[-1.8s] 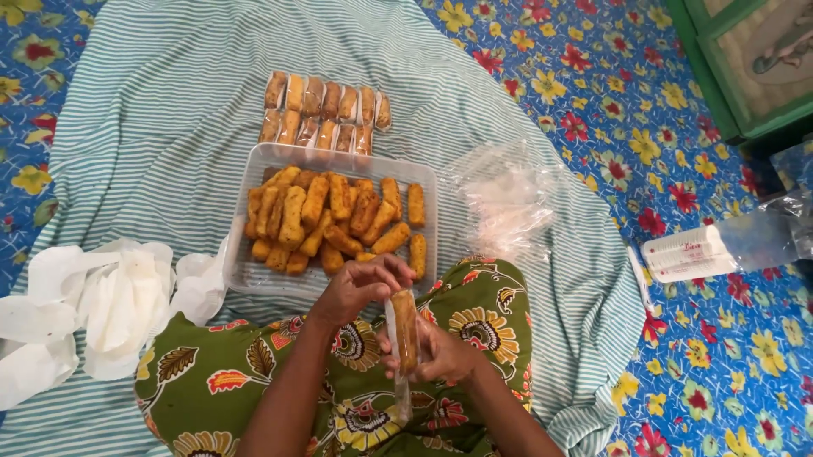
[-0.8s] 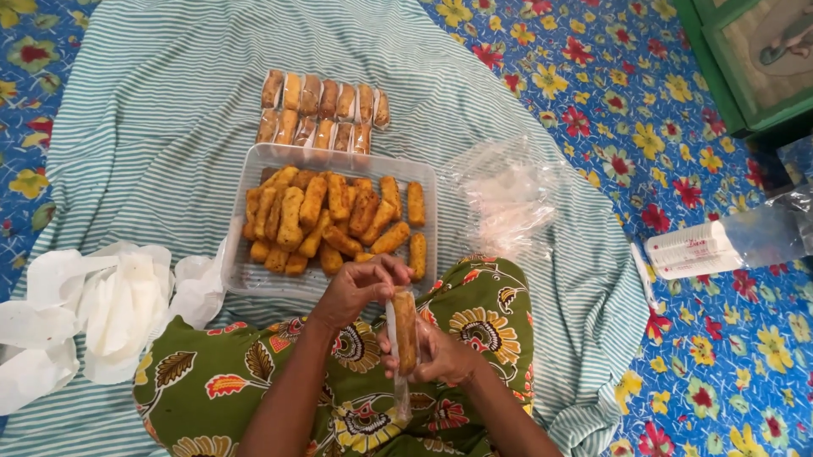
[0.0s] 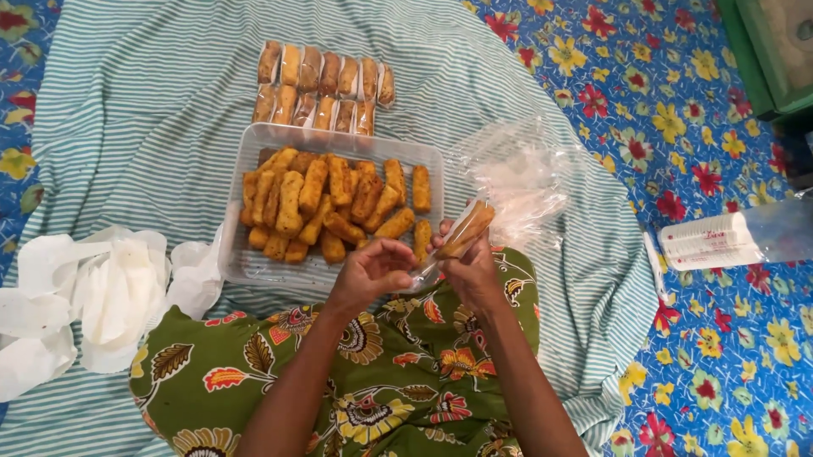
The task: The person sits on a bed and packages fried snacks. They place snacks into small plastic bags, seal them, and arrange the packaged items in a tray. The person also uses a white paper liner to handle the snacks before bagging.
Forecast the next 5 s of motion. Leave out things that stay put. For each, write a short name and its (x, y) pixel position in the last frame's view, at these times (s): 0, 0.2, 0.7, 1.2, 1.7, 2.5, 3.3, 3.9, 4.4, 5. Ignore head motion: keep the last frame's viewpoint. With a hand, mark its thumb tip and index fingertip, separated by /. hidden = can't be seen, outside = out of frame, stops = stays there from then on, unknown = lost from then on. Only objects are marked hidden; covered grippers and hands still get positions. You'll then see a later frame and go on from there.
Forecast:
fried snack in clear plastic bag: (465, 231) (460, 234) (454, 245) (443, 259) (443, 258) (430, 272) (442, 294) (446, 318) (462, 321) (451, 317)
left hand: (413, 283)/(410, 255) (421, 290)/(412, 261) (417, 278)/(418, 269) (420, 286)/(420, 284) (416, 276)/(409, 276) (420, 275)/(401, 271) (430, 329)/(419, 300) (447, 352)/(438, 321) (466, 353)/(454, 329) (448, 343)/(429, 308)
right hand: (433, 265)/(462, 229) (428, 269)/(460, 229) (453, 249)/(453, 238) (454, 244)/(425, 253) (446, 249)/(426, 234) (429, 270)/(412, 263) (428, 304)/(430, 283) (435, 348)/(440, 294) (470, 345)/(445, 332) (457, 346)/(444, 324)

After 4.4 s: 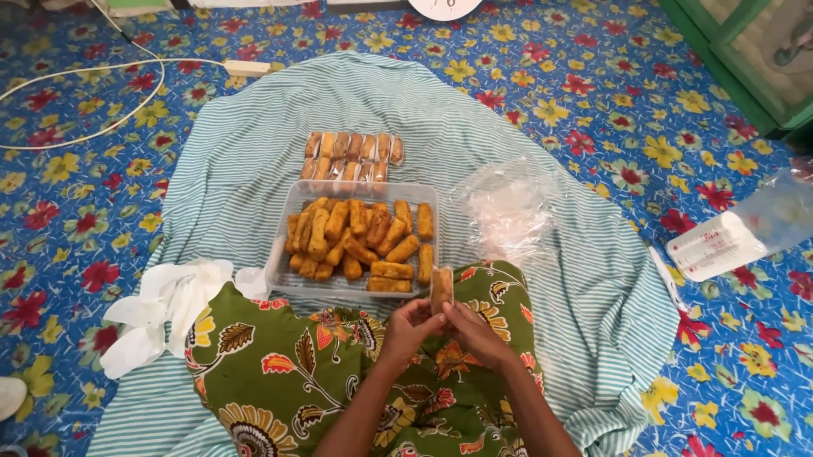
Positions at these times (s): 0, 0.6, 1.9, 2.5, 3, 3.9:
fried snack in clear plastic bag: (442, 291) (438, 295) (417, 261) (417, 269) (416, 274) (414, 276)
left hand: (448, 318)/(441, 304) (441, 323)/(426, 298) (404, 253)/(403, 234) (406, 260)/(404, 247) (402, 265)/(401, 255) (400, 266)/(398, 258)
right hand: (444, 303)/(429, 301) (436, 307)/(428, 294) (429, 287)/(414, 269) (429, 292)/(411, 274) (428, 296)/(409, 277) (425, 297)/(407, 280)

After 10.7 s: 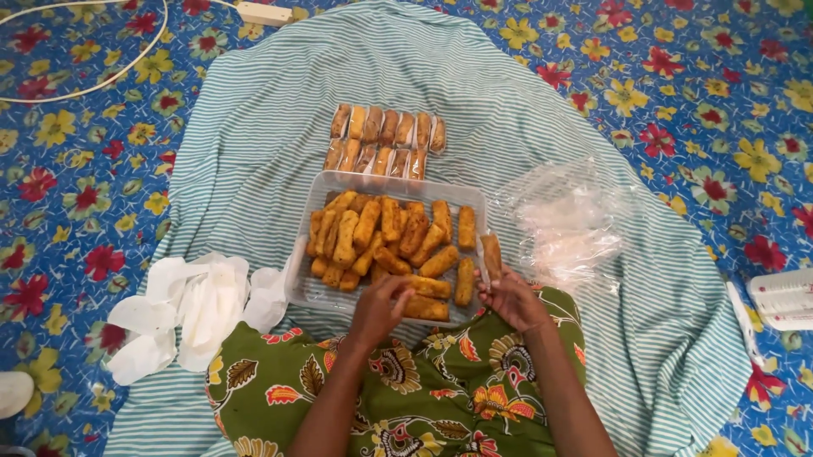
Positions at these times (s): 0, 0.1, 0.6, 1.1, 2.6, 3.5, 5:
left hand: (412, 293)/(410, 283) (401, 291)/(399, 282) (232, 324)/(221, 313) (262, 307)/(254, 300) (381, 315)/(364, 320) stops

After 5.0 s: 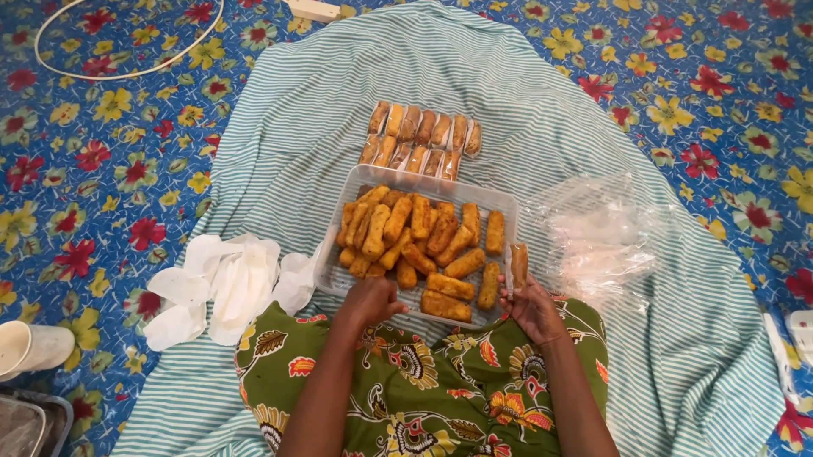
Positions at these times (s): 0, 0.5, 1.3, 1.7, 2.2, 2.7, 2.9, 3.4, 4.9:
fried snack in clear plastic bag: (518, 267) (519, 267) (518, 268) (518, 267) (518, 267) (513, 270) (492, 279) (447, 296) (442, 326)
left hand: (406, 310)/(388, 313) (405, 311)/(388, 315) (405, 311)/(388, 315) (406, 309)/(388, 312) (405, 309)/(388, 312) (406, 309)/(391, 311) (410, 283)/(412, 278) (422, 292)/(426, 261) (417, 304)/(419, 305)
right hand: (514, 292)/(507, 270) (515, 293)/(508, 269) (516, 293)/(508, 269) (515, 293)/(508, 271) (515, 291)/(507, 269) (511, 298)/(506, 267) (493, 309)/(485, 275) (457, 330)/(439, 292) (452, 362)/(431, 324)

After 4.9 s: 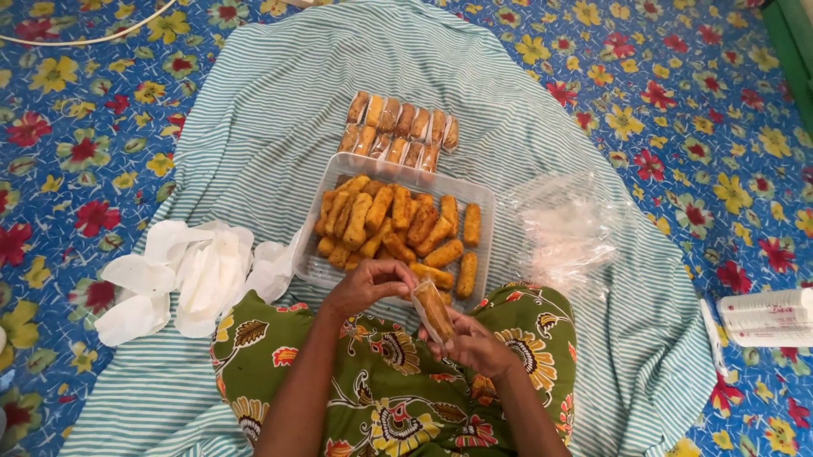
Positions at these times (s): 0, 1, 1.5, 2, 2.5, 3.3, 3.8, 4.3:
fried snack in clear plastic bag: (433, 311) (430, 301) (431, 300) (431, 301) (458, 284) (451, 274) (443, 274) (444, 273)
left hand: (409, 290)/(410, 291) (403, 272)/(411, 273) (407, 273)/(420, 265) (405, 275)/(420, 265) (420, 292)/(421, 285) (440, 314)/(442, 298) (438, 312)/(433, 299) (434, 309)/(429, 293)
right hand: (444, 345)/(421, 310) (444, 338)/(422, 306) (442, 333)/(420, 303) (442, 335)/(421, 305) (449, 313)/(445, 282) (435, 296)/(441, 267) (438, 301)/(444, 267) (436, 297)/(438, 271)

